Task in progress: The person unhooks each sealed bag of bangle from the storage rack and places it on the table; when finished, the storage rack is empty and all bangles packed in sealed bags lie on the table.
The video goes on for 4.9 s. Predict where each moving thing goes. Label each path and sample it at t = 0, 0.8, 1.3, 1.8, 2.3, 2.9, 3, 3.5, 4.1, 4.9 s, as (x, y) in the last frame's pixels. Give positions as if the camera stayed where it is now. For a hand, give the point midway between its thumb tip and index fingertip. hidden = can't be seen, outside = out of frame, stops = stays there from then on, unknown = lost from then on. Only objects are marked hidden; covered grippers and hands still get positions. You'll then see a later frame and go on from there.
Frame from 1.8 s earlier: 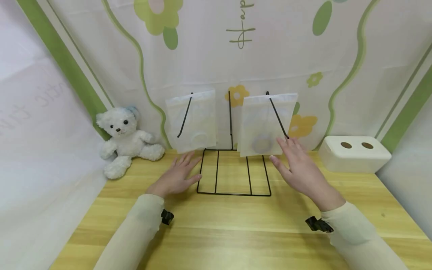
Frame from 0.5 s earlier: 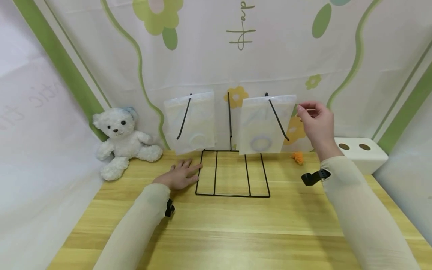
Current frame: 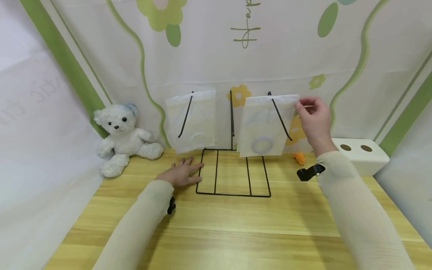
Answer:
white sealed bag with pale lavender bangle: (267, 126) (267, 126) (267, 126) (268, 127) (269, 129) (272, 136) (273, 138) (275, 148) (277, 157) (283, 166)
right hand: (300, 101) (298, 104) (299, 106) (299, 106) (302, 107) (308, 115) (309, 117) (315, 126) (319, 135) (327, 143)

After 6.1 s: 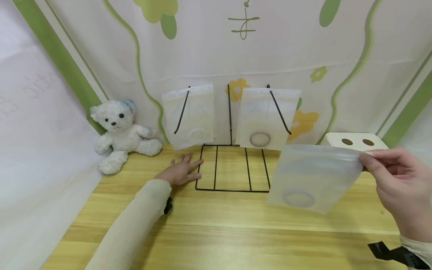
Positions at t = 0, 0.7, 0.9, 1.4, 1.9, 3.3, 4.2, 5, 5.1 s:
white sealed bag with pale lavender bangle: (313, 178) (346, 200) (347, 203) (345, 213) (350, 221) (356, 225) (343, 225) stops
right hand: (369, 156) (397, 171) (392, 172) (369, 174) (364, 185) (371, 187) (346, 164) (316, 134) (314, 131)

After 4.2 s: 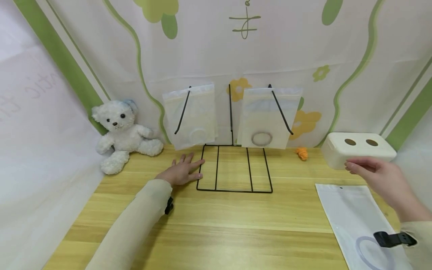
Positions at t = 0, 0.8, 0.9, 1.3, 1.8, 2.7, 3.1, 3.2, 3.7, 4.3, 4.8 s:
white sealed bag with brownish bangle: (269, 119) (269, 119) (269, 119) (269, 119) (269, 119) (273, 121) (275, 121) (275, 121) (275, 124) (276, 131) (277, 136)
right hand: (350, 165) (319, 135) (317, 131) (310, 115) (303, 99) (302, 99) (306, 99) (306, 100) (307, 102) (308, 107) (312, 114)

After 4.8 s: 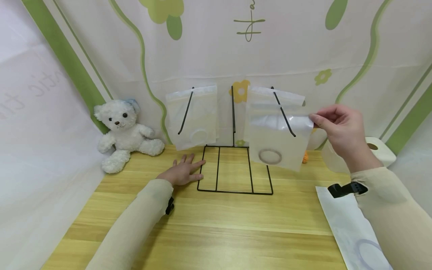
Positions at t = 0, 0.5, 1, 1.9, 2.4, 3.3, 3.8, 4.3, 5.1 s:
white sealed bag with brownish bangle: (279, 137) (281, 145) (282, 148) (285, 159) (288, 162) (293, 169) (297, 187) (296, 187) (294, 200)
right hand: (314, 116) (318, 123) (322, 128) (328, 138) (331, 143) (340, 153) (342, 171) (332, 162) (314, 161)

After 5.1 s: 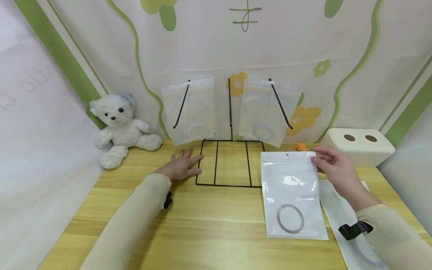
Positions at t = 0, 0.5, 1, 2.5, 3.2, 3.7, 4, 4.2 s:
white sealed bag with brownish bangle: (292, 194) (295, 205) (296, 212) (296, 216) stops
right hand: (312, 155) (309, 166) (308, 175) (306, 166) (307, 140) (302, 122) (303, 110) (304, 103)

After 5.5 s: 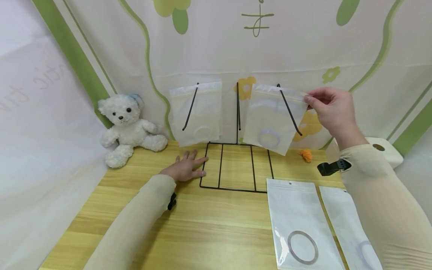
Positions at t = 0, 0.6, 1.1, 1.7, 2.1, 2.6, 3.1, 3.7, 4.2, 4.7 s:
white sealed bag with purple bangle: (275, 119) (276, 119) (278, 124) (281, 131) (284, 136) (286, 142) (288, 150) (291, 159) (294, 162) (283, 171)
right hand: (307, 96) (308, 96) (312, 100) (317, 106) (321, 112) (327, 119) (333, 127) (335, 135) (342, 139) (332, 150)

